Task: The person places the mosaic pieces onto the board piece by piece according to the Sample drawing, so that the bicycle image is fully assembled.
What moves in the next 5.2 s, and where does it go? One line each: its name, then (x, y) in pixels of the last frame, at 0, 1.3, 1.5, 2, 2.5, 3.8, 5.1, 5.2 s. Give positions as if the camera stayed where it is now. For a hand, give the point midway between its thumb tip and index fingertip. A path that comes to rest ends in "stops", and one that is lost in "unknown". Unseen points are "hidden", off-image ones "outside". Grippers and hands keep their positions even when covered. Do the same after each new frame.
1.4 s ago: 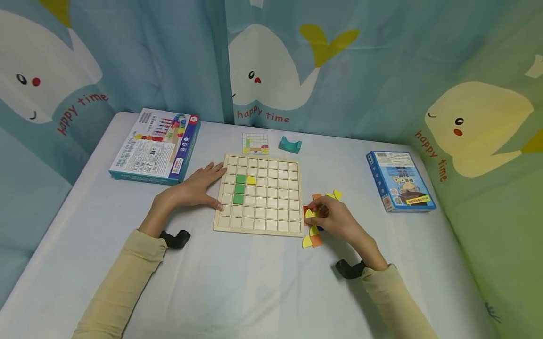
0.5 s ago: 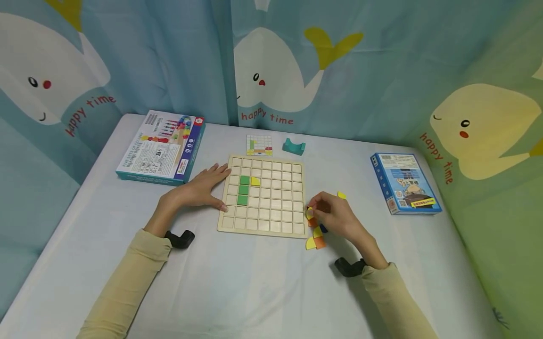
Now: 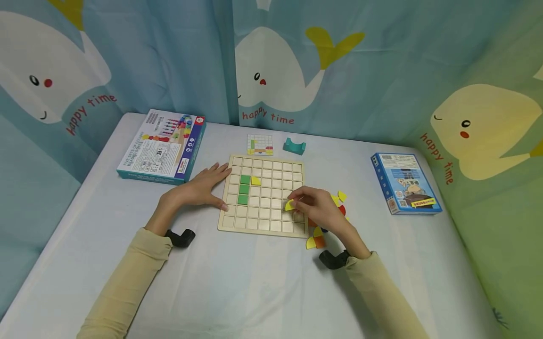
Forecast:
yellow quarter-circle tile: (289, 205) (246, 204) (240, 205) (230, 210) stops
right hand: (302, 202) (257, 202) (252, 203) (243, 207) (241, 207) (305, 211) (331, 216) (331, 216)

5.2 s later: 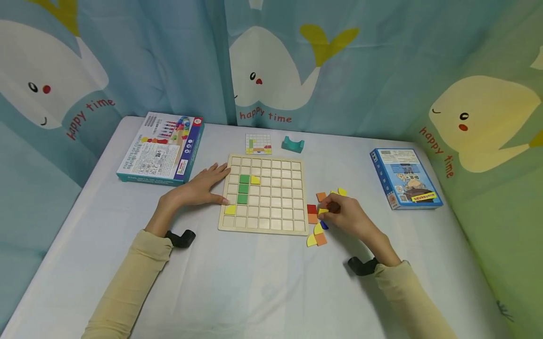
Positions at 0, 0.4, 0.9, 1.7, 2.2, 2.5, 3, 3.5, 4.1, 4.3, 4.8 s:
yellow quarter-circle tile: (323, 211) (316, 206) (294, 199) (262, 204) (250, 207) (244, 208) stops
right hand: (331, 213) (326, 207) (303, 200) (272, 201) (260, 203) (254, 205) (249, 207) (249, 206) (258, 207) (267, 207) (297, 214)

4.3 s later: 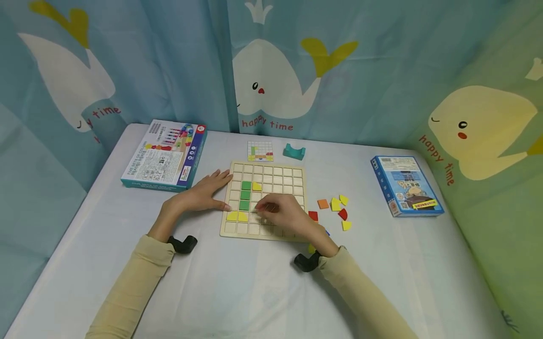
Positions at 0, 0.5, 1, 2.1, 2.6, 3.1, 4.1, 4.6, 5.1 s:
yellow quarter-circle tile: (319, 236) (319, 236) (319, 236) (320, 235) (320, 235) (312, 228) (267, 221) (252, 221) (237, 223)
right hand: (268, 213) (298, 221) (324, 229) (330, 237) (331, 237) (323, 230) (277, 220) (261, 219) (247, 219)

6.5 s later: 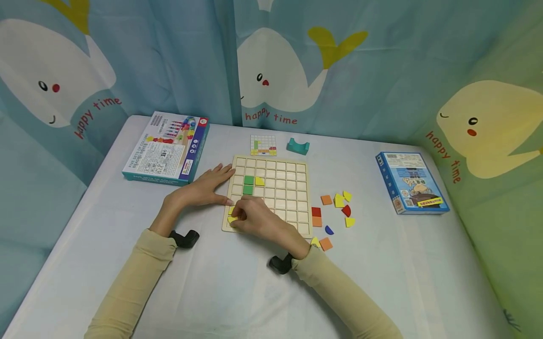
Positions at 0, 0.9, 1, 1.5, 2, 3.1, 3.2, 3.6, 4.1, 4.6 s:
yellow quarter-circle tile: (316, 241) (316, 241) (316, 241) (316, 241) (316, 241) (316, 241) (316, 241) (312, 239) (301, 228) (285, 225)
right hand: (243, 222) (244, 217) (247, 217) (277, 223) (311, 231) (326, 244) (325, 244) (322, 242) (311, 229) (295, 227)

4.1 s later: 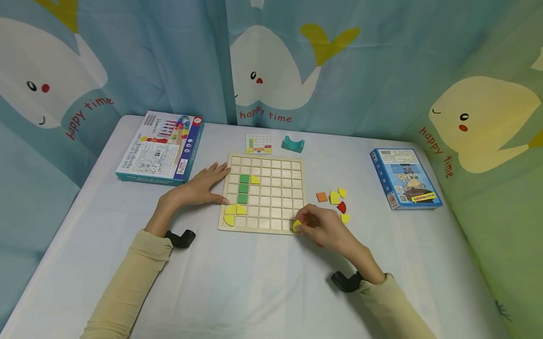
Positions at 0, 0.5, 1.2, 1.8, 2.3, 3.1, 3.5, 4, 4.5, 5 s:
yellow quarter-circle tile: (297, 225) (281, 222) (263, 217) (244, 219) stops
right hand: (307, 226) (291, 224) (274, 218) (257, 215) (250, 218) (258, 216) (278, 216) (315, 211) (334, 206) (335, 196)

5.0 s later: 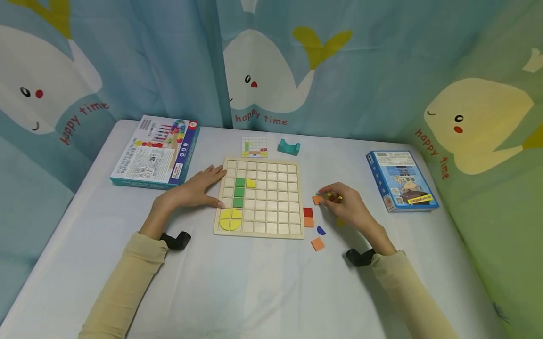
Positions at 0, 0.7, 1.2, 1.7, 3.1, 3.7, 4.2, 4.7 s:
orange square tile: (318, 200) (319, 200) (311, 202) (289, 204) (251, 212) stops
right hand: (331, 199) (330, 201) (324, 200) (303, 201) (264, 213) (260, 215) (265, 215) (281, 218)

